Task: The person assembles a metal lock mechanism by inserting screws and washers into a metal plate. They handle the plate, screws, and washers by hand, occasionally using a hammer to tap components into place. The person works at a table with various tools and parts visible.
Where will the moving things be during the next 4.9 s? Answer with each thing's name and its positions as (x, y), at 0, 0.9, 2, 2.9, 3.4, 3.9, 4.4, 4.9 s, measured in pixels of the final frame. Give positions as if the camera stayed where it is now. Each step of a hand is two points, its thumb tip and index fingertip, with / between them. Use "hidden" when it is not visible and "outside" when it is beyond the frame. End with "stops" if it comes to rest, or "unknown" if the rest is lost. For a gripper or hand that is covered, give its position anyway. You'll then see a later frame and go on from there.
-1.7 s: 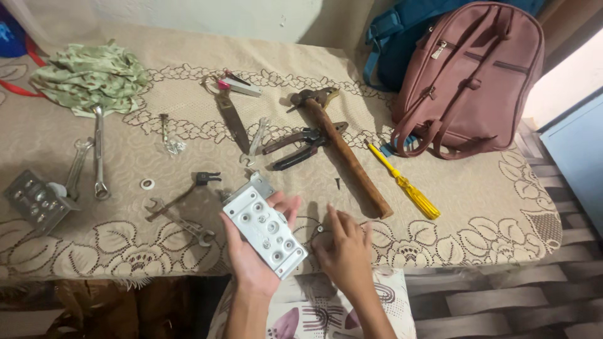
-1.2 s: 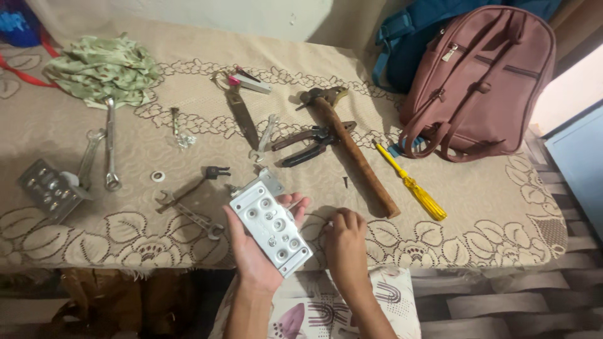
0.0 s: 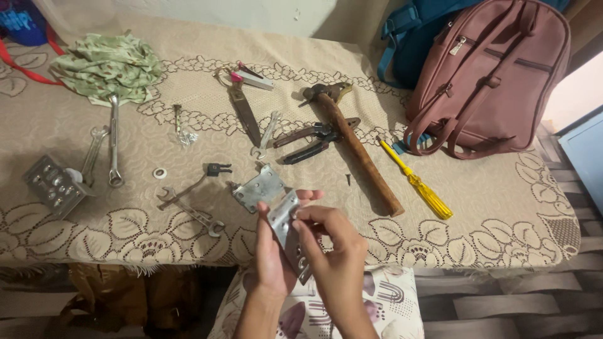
silver lock plate with white roller: (289, 234) (302, 224) (313, 247) (293, 237) (301, 232) (306, 216) (327, 229) (303, 246)
small metal nut: (294, 217) (303, 232) (359, 233) (309, 262) (307, 264) hidden hidden hidden
left hand: (255, 204)/(307, 196) (281, 205)/(320, 205) (293, 213)/(325, 216) (261, 208)/(298, 187) (281, 202)/(304, 190) (326, 212)/(305, 188) (343, 239)/(316, 195) (293, 200)/(325, 219)
right hand: (297, 226)/(304, 216) (305, 244)/(311, 233) (364, 235)/(360, 232) (309, 268)/(316, 261) (311, 278)/(314, 264) (317, 269)/(315, 256) (312, 278)/(299, 268) (346, 266)/(331, 262)

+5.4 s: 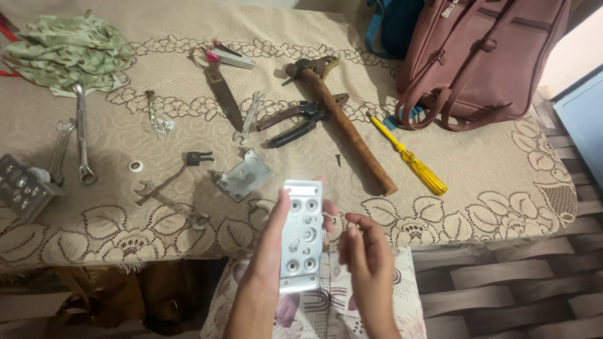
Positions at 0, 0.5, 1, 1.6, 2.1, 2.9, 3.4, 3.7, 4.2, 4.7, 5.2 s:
silver lock plate with white roller: (301, 235) (314, 242) (325, 245) (333, 250) (327, 231) (295, 225) (269, 232) (280, 234) (286, 236) (285, 234) (326, 225)
small metal nut: (351, 226) (346, 215) (340, 215) hidden hidden (322, 251) (314, 258) (308, 264) (308, 257) (303, 259) (303, 261)
left hand: (281, 190)/(321, 184) (301, 195)/(332, 182) (324, 206)/(341, 183) (332, 211)/(347, 190) (349, 236)/(312, 181) (314, 215)/(314, 181) (231, 184)/(273, 159) (247, 185)/(286, 159) (256, 186)/(288, 159) (258, 187)/(284, 159) (353, 232)/(314, 179)
right hand: (352, 233)/(347, 218) (346, 219)/(355, 206) (341, 223)/(352, 212) (350, 230)/(354, 222) (349, 224)/(319, 213) (322, 252)/(312, 230) (334, 250)/(326, 227) (313, 271)/(318, 262) (310, 267)/(311, 257) (310, 269)/(311, 254) (292, 281)/(288, 261)

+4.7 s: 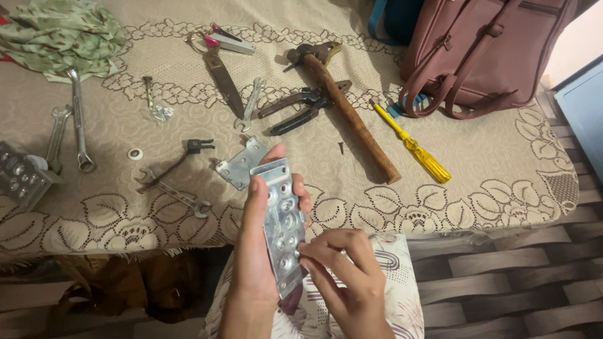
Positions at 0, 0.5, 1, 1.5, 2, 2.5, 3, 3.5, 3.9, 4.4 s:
silver lock plate with white roller: (281, 227) (323, 218) (276, 227) (264, 224) (273, 225) (271, 226) (262, 225) (268, 227) (272, 229) (258, 226)
small metal nut: (299, 252) (299, 254) (298, 255) (290, 262) (293, 264) (296, 261) (293, 265) (292, 271) (294, 264) (295, 256)
left hand: (253, 178)/(281, 150) (350, 226)/(311, 171) (260, 180)/(275, 155) (233, 173)/(263, 148) (248, 178)/(266, 148) (242, 174)/(267, 146) (217, 184)/(264, 143) (227, 176)/(279, 147) (232, 176)/(287, 153) (209, 207)/(247, 142)
right hand: (306, 262)/(307, 247) (287, 274)/(284, 254) (304, 264)/(305, 249) (297, 270)/(296, 254) (297, 268)/(304, 260) (300, 267)/(307, 259) (297, 272)/(303, 260) (296, 282)/(299, 264) (313, 289)/(299, 268) (299, 263)/(305, 255)

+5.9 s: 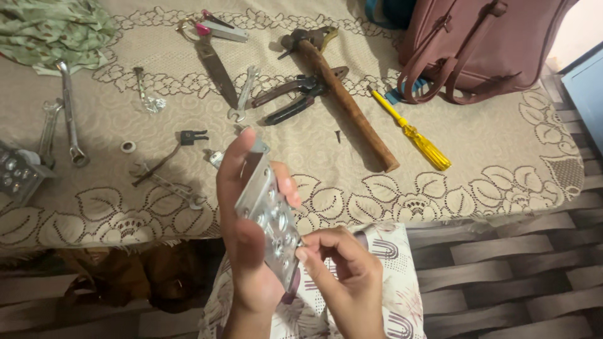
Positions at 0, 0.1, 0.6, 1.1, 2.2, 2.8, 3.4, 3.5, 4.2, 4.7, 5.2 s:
silver lock plate with white roller: (271, 218) (266, 220) (256, 221) (257, 218) (266, 216) (276, 219) (322, 208) (324, 219) (299, 216) (295, 210) (253, 211)
left hand: (245, 226)/(249, 135) (226, 214)/(246, 131) (201, 172)/(257, 135) (200, 171)/(253, 135) (196, 202)/(244, 146) (247, 220)/(250, 150) (347, 213)/(305, 162) (348, 223)/(311, 169) (296, 183)/(283, 176) (275, 177)/(271, 164) (233, 180)/(239, 170)
right hand: (299, 256)/(303, 244) (299, 257)/(305, 246) (310, 277)/(294, 260) (300, 274)/(297, 251) (301, 269)/(303, 255) (314, 260)/(312, 243) (300, 272)/(282, 262) (298, 278)/(286, 264) (325, 253)/(314, 237) (310, 247)/(302, 246) (341, 258)/(335, 247)

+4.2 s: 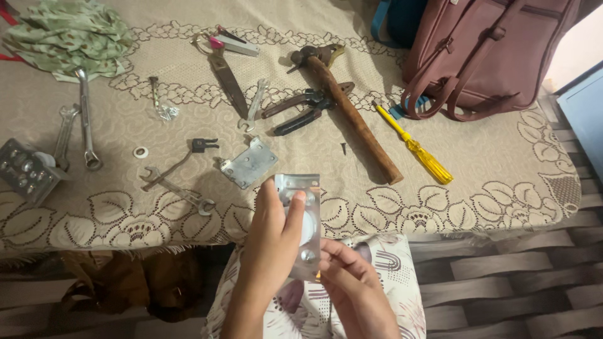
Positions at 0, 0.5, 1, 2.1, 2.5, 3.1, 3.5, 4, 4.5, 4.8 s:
silver lock plate with white roller: (301, 226) (297, 220) (256, 220) (318, 214) (301, 200) (153, 255) stops
left hand: (299, 194)/(285, 187) (278, 187)/(275, 175) (238, 190)/(243, 180) (276, 185)/(303, 182) (260, 193)/(275, 202) (377, 244)/(369, 222) (369, 237)/(409, 200) (429, 319)/(424, 294) (476, 324)/(473, 310) (427, 327)/(413, 308)
right hand: (325, 263)/(314, 247) (310, 257)/(302, 256) (340, 269)/(334, 258) (333, 252)/(328, 242) (339, 209)/(333, 180) (334, 274)/(345, 249) (317, 273)/(326, 259) (320, 277)/(327, 265) (338, 282)/(344, 271) (364, 284)/(371, 275)

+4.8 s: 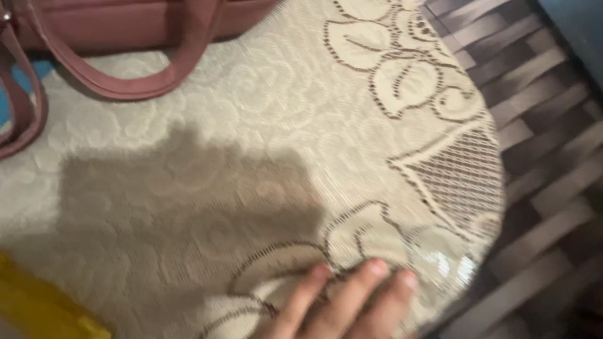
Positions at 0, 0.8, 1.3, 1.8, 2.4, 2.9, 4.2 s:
silver lock plate with white roller: (141, 281) (141, 281) (291, 249) (293, 244) (280, 244) (293, 232) (322, 210)
left hand: (406, 328)/(391, 312) (319, 265)/(311, 243) (262, 241)/(251, 224) (261, 243)/(264, 235) (264, 243)/(255, 227) (283, 239)/(269, 211) (301, 230)/(301, 206)
right hand: (355, 291)/(361, 282) (345, 259)/(342, 246) (333, 232)/(332, 220) (315, 242)/(331, 205) (297, 240)/(297, 233) (305, 228)/(311, 225) (311, 232)/(317, 226)

